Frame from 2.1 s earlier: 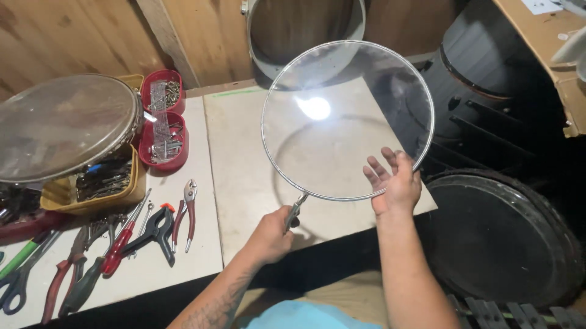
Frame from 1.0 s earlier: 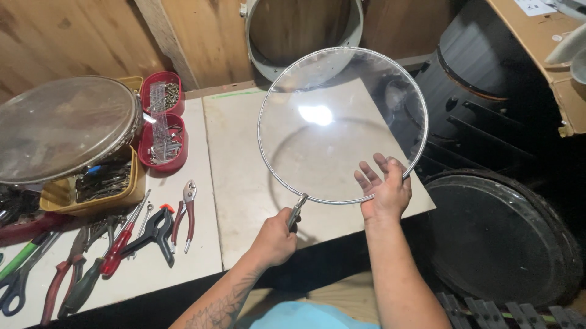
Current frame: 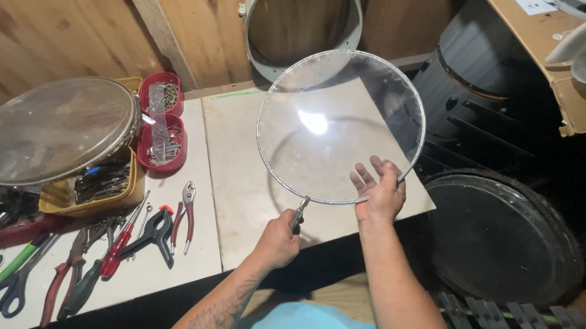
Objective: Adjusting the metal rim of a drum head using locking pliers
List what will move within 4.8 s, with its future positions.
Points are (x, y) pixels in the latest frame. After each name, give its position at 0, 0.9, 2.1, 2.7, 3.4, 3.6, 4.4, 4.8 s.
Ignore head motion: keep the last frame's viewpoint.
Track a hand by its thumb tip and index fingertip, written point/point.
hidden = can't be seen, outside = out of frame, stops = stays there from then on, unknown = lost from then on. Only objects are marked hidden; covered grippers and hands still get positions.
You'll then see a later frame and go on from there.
right hand: (389, 164)/(388, 166) (385, 166)/(385, 167) (405, 152)/(400, 155) (401, 157)/(396, 159) (401, 159)/(395, 162) (400, 159)/(395, 162) (397, 160)/(392, 163) (396, 161)/(391, 164)

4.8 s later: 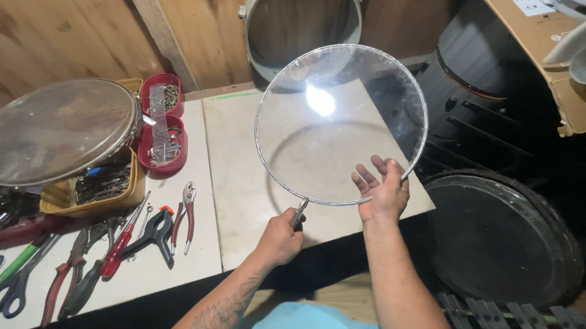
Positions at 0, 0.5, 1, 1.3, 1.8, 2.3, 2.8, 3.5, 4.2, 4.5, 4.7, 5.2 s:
left hand: (294, 233)/(301, 224) (297, 233)/(304, 223) (299, 233)/(305, 226) (302, 234)/(307, 228) (304, 234)/(309, 228) (296, 230)/(298, 223) (298, 231)/(302, 227) (299, 229)/(302, 224) (301, 229)/(304, 224) (305, 230)/(309, 225) (304, 230)/(308, 227) (308, 230)/(313, 225)
right hand: (395, 162)/(390, 164) (392, 164)/(387, 167) (389, 165)/(385, 168) (390, 165)/(386, 168) (387, 166)/(383, 168) (400, 152)/(390, 155) (405, 154)/(396, 158) (399, 159)/(390, 162) (399, 159)/(390, 164) (398, 160)/(389, 164) stops

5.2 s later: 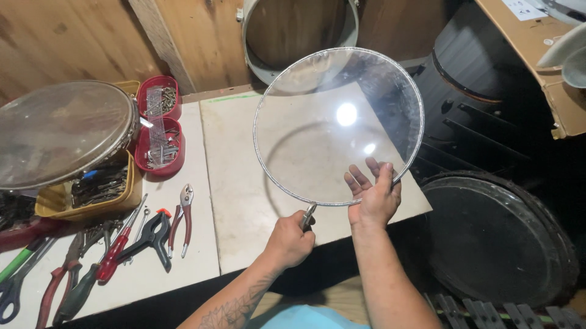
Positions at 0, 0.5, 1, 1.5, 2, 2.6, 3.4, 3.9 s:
clear drum head with metal rim: (339, 126) (337, 125) (336, 130) (369, 127) (362, 123) (353, 124) (346, 127) (345, 131)
silver locking pliers: (307, 220) (306, 218) (298, 219) (241, 212) (254, 214) (300, 236) stops
left hand: (306, 232)/(310, 227) (306, 231)/(309, 227) (298, 228)/(298, 223) (230, 196)/(247, 195) (246, 230)/(267, 215) (291, 275)/(309, 226) (292, 274)/(308, 229) (292, 271)/(309, 232)
right hand: (392, 164)/(383, 167) (389, 164)/(381, 168) (394, 159)/(382, 163) (423, 161)/(410, 163) (418, 158)/(402, 159) (414, 158)/(399, 160) (405, 158)/(390, 159) (403, 161)/(389, 164)

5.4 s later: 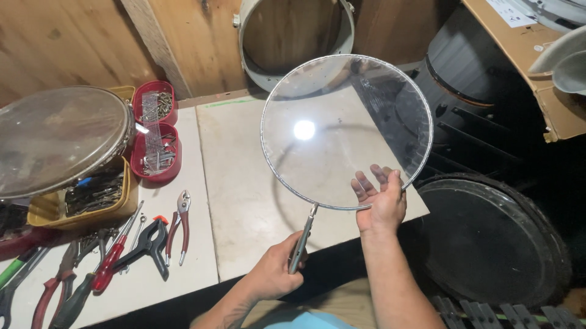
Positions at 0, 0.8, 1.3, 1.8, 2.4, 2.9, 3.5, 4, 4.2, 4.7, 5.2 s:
clear drum head with metal rim: (347, 132) (347, 132) (348, 133) (349, 124) (350, 123) (344, 124) (344, 124) (334, 131) (321, 139) (311, 147) (313, 151)
left hand: (295, 276)/(312, 237) (296, 275)/(315, 238) (299, 275)/(318, 237) (281, 265)/(301, 227) (286, 267)/(303, 225) (293, 268)/(305, 234) (290, 267)/(303, 243) (293, 262)/(302, 231) (290, 260)/(301, 230) (293, 257)/(301, 228) (289, 253)/(299, 230)
right hand: (397, 172)/(383, 170) (395, 172)/(382, 171) (394, 175)/(382, 173) (408, 163)/(394, 166) (407, 163)/(395, 163) (402, 163)/(390, 164) (401, 163)/(389, 164) (396, 165)/(387, 166) (388, 167)/(380, 170) (382, 169)/(373, 174) (393, 162)/(382, 164)

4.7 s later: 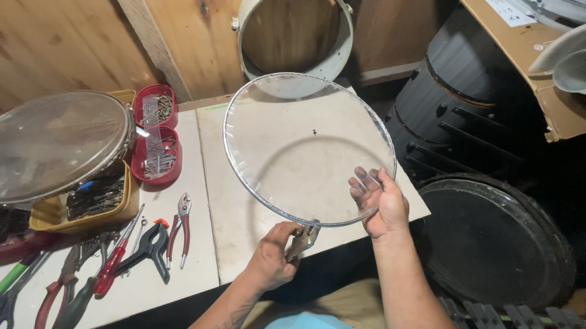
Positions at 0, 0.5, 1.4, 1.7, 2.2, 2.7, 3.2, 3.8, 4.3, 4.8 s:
clear drum head with metal rim: (309, 149) (312, 152) (344, 125) (345, 126) (346, 128) (348, 127) (347, 130) (347, 130) (349, 130) (351, 127)
silver locking pliers: (303, 242) (293, 247) (290, 239) (290, 238) (294, 238) (296, 239) (299, 241) (303, 240) stops
left hand: (292, 258)/(300, 230) (289, 255)/(298, 232) (282, 265)/(296, 242) (282, 265)/(295, 244) (285, 264)/(296, 249) (286, 265)/(299, 250) (288, 267)/(305, 243) (292, 267)/(308, 242) (294, 265)/(307, 245) (294, 264)/(304, 253)
right hand: (381, 170)/(372, 175) (392, 163)/(381, 165) (405, 165)/(405, 160) (406, 168)/(406, 162) (405, 170)/(406, 164) (405, 171)/(406, 166) (403, 171)/(403, 167) (401, 172)/(402, 167) stops

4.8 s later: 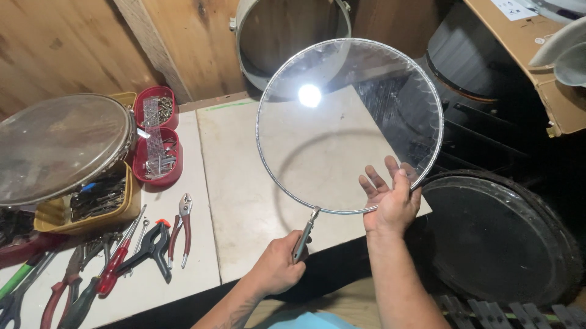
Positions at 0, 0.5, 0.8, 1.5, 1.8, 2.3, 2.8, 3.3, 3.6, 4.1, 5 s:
clear drum head with metal rim: (350, 126) (350, 125) (351, 112) (352, 99) (355, 103) (385, 140) (387, 142) (301, 125) (321, 124) (347, 131) (350, 132)
silver locking pliers: (305, 237) (306, 238) (291, 236) (292, 241) (292, 240) (303, 264) (298, 271) (301, 254) (301, 249) (293, 241) (296, 244)
left hand: (295, 263)/(305, 253) (298, 265)/(308, 253) (282, 257)/(287, 248) (285, 258)/(291, 247) (282, 262)/(296, 248) (293, 313)/(318, 294) (283, 320)/(309, 307) (281, 276)/(297, 250) (286, 273)/(298, 251) (285, 267)/(297, 250) (288, 268)/(299, 253)
right hand: (400, 174)/(403, 168) (399, 174)/(401, 169) (419, 168)/(413, 161) (426, 168)/(423, 161) (423, 172)/(421, 160) (374, 125)/(412, 108) (351, 131)/(396, 108) (400, 154)/(395, 148) (387, 167)/(389, 174) (372, 191)/(387, 208) (372, 196)/(387, 215)

